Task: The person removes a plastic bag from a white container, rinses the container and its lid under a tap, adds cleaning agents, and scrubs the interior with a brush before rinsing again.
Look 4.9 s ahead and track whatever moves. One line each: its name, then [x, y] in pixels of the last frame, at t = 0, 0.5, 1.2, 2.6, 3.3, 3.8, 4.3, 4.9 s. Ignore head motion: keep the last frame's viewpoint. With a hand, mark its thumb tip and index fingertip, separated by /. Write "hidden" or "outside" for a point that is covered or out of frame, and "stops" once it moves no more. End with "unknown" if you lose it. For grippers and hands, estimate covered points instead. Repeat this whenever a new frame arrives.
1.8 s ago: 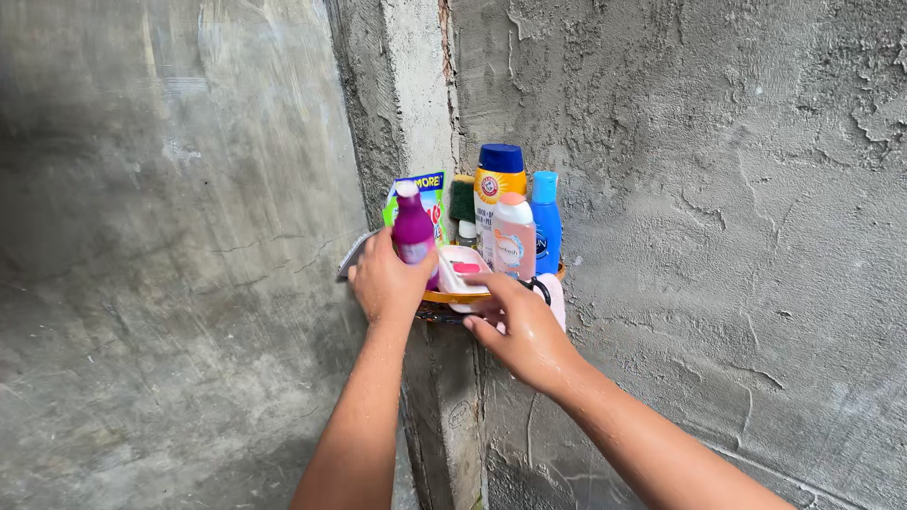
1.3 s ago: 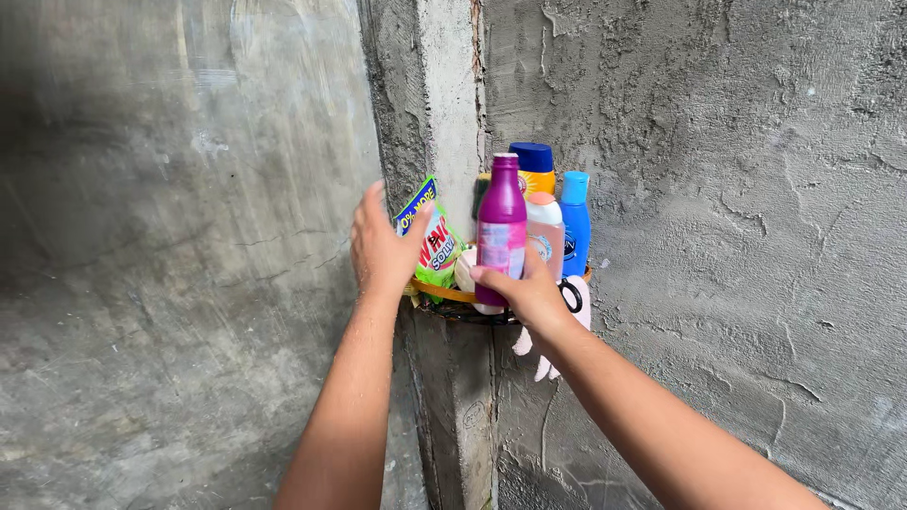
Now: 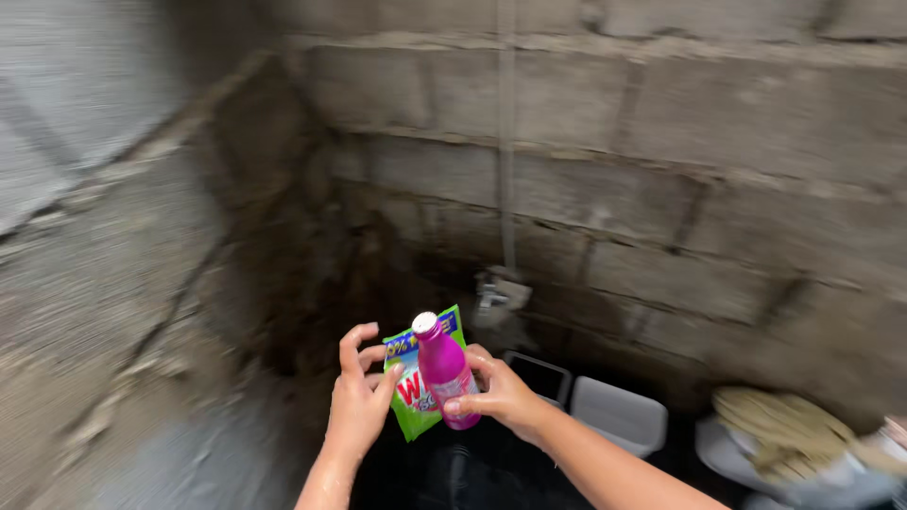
purple bottle: [445, 373] [530, 344] outside outside hidden hidden hidden hidden
green detergent sachet: [417, 380] [550, 333] [614, 469] outside hidden hidden hidden hidden
white plastic container: [618, 417] [618, 417] [618, 417] [618, 417] [542, 398] [501, 345] [485, 344] [461, 348]
chrome tap handle with blue cap: [486, 290] [486, 290] [486, 290] [486, 290] [486, 290] [495, 257] stops
left hand: [395, 371]/[378, 339] [541, 357]/[530, 329] [587, 496]/[597, 477] [599, 444]/[588, 439] [517, 366]/[522, 358] [470, 319]/[473, 316] [458, 338]/[459, 321] [448, 373]/[440, 368]
right hand: [446, 409]/[435, 368] [526, 367]/[542, 340] outside outside [512, 307]/[517, 295] [501, 264]/[497, 256] [483, 301]/[480, 298] [484, 312]/[480, 309]

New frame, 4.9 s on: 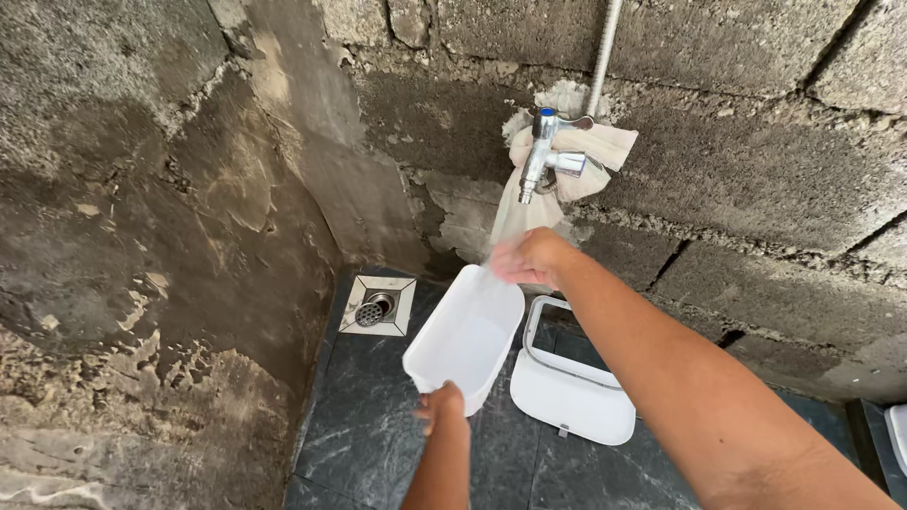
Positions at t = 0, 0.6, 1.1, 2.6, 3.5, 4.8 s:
white plastic container: [463, 337] [457, 331] [464, 341] [448, 334] [394, 274] outside
left hand: [443, 389]/[425, 379] [513, 280]/[506, 283] [508, 267]/[504, 266] [409, 292]/[397, 284] [322, 298]/[329, 294] outside
right hand: [513, 258]/[499, 253] [574, 171]/[582, 159] [534, 214]/[523, 215] [607, 346]/[604, 320] [618, 391]/[617, 370] outside

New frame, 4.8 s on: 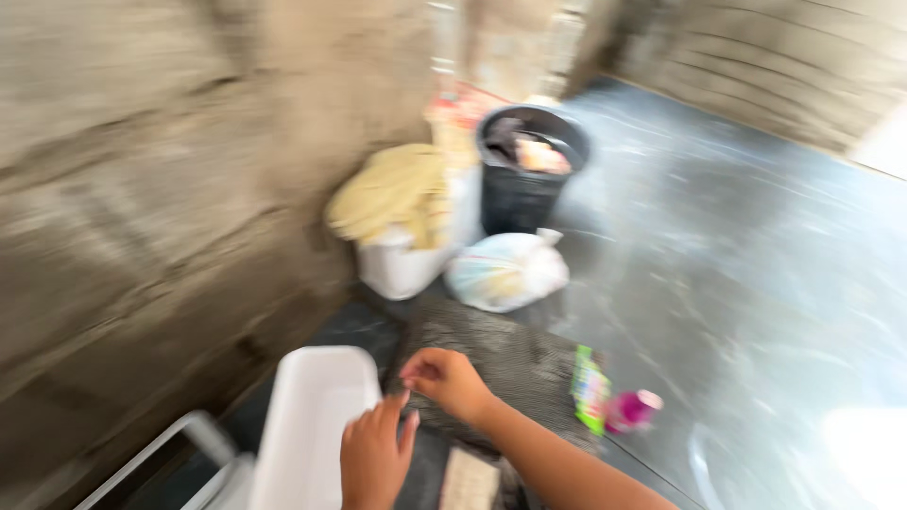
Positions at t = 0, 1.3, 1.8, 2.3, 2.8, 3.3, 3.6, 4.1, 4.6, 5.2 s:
purple bottle: hidden outside outside outside outside [715, 226] [412, 311] [349, 374] [363, 398] [369, 388]
left hand: [414, 422]/[400, 407] outside outside outside outside [554, 365]/[536, 398] [410, 478]/[385, 484] [335, 503]/[316, 504] [345, 484]/[318, 475] [380, 404]/[364, 421]
right hand: [410, 384]/[408, 378] outside outside outside outside [646, 351]/[631, 288] [452, 342]/[444, 316] [372, 381]/[374, 377] [384, 390]/[381, 384] [401, 407]/[395, 369]

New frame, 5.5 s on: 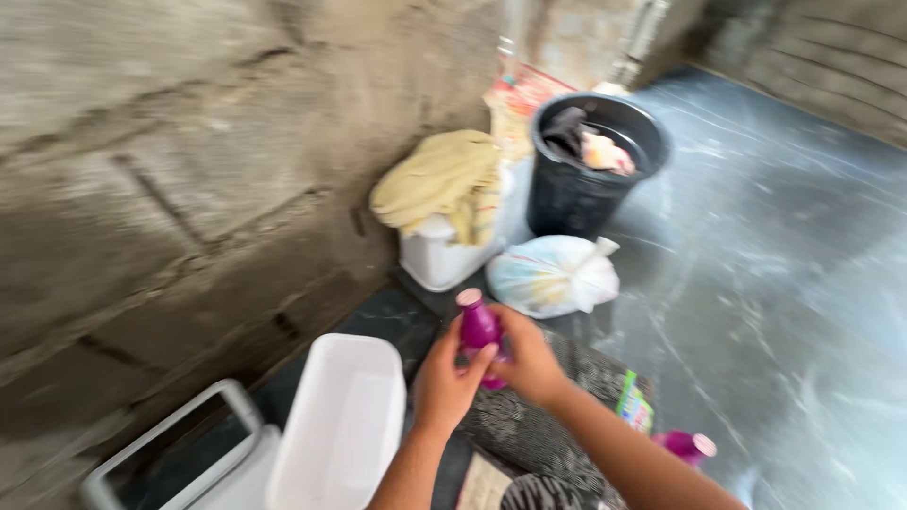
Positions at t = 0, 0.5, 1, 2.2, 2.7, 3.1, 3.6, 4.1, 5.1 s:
purple bottle: [683, 448] [683, 448] [683, 448] [391, 355] [364, 343] [398, 357] [539, 377] [707, 502] hidden
purple bottle: [482, 337] [721, 403] [695, 418] [695, 418] [695, 418] [695, 418] [695, 418] [695, 418] hidden
green detergent sachet: [633, 405] [633, 405] [633, 405] [633, 405] [633, 405] [633, 405] [633, 405] [633, 405] [452, 356]
left hand: [490, 350]/[461, 315] [557, 390]/[548, 349] [537, 384]/[531, 351] [296, 457]/[294, 448] [285, 462]/[285, 452] [294, 448]/[294, 440] [434, 386]/[437, 380] [589, 450]/[587, 440] [372, 384]/[373, 377]
right hand: [487, 361]/[488, 309] [697, 421]/[725, 397] [679, 462]/[692, 424] [395, 358]/[383, 351] [380, 352]/[365, 338] [417, 376]/[407, 337] [527, 406]/[542, 364] [684, 505]/[718, 502] [471, 361]/[463, 356]

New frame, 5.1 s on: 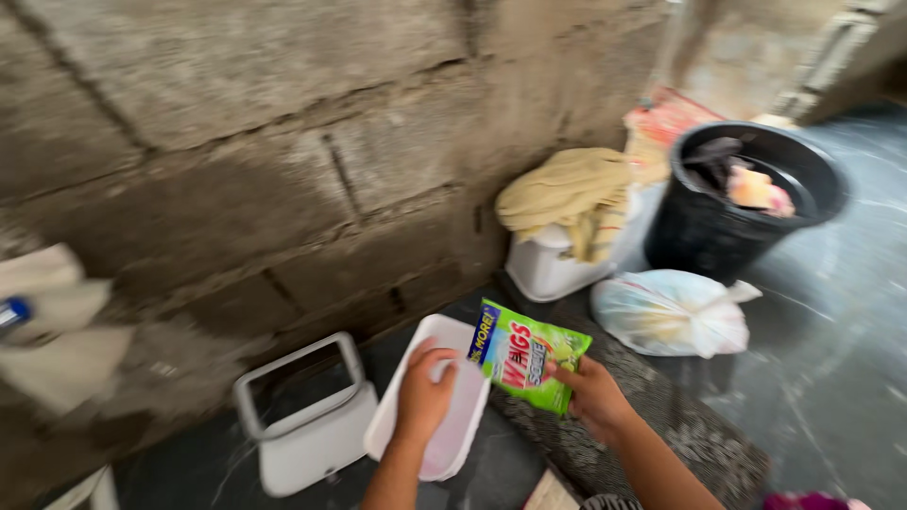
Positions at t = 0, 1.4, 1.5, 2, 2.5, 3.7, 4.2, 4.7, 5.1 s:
green detergent sachet: [529, 357] [493, 307] [497, 299] [395, 347] [357, 401] [269, 398] [358, 404] [274, 385] [154, 395]
white plastic container: [432, 397] [431, 357] [431, 336] stops
white lid with gray hinged rim: [308, 414] [308, 414] [308, 414] [305, 407] [297, 433] [264, 454] [336, 437] [288, 464] [201, 496]
left hand: [452, 364]/[453, 358] [387, 397]/[392, 396] [384, 386]/[388, 383] [284, 432]/[291, 419] [285, 479]/[289, 474] [84, 289]/[80, 289] [312, 461]/[279, 464] [241, 479]/[233, 481] [159, 494]/[156, 490]
right hand: [549, 365]/[540, 359] [533, 310]/[519, 308] [537, 307]/[523, 303] [447, 358]/[435, 349] [397, 420]/[401, 398] [344, 397]/[339, 378] [409, 414]/[408, 393] [351, 385]/[345, 365] [264, 362]/[256, 344]

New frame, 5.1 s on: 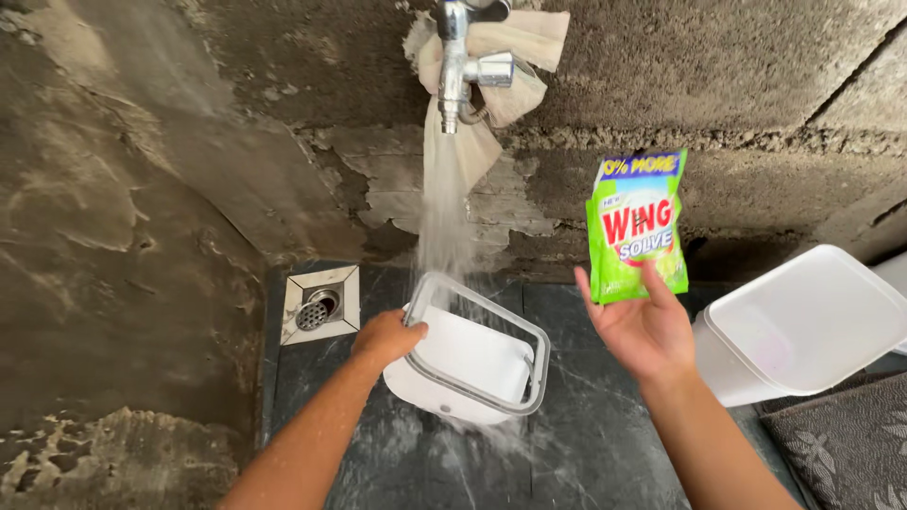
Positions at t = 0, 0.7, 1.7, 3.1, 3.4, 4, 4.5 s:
green detergent sachet: [638, 228] outside outside [667, 364] [641, 373] [619, 365] [718, 424]
white lid with gray hinged rim: [468, 354] [484, 314] [432, 339] [560, 398] [561, 406] [571, 418] [585, 405]
left hand: [424, 331]/[411, 325] [440, 286]/[423, 265] [449, 323]/[442, 297] [505, 364]/[483, 365] [512, 380]/[487, 376] [494, 416]/[487, 411] [510, 370]/[505, 363]
right hand: [655, 255]/[633, 231] [645, 36]/[584, 7] [635, 23]/outside [673, 384]/[667, 369] [658, 396]/[652, 387] [653, 382]/[642, 373] [733, 443]/[718, 434]

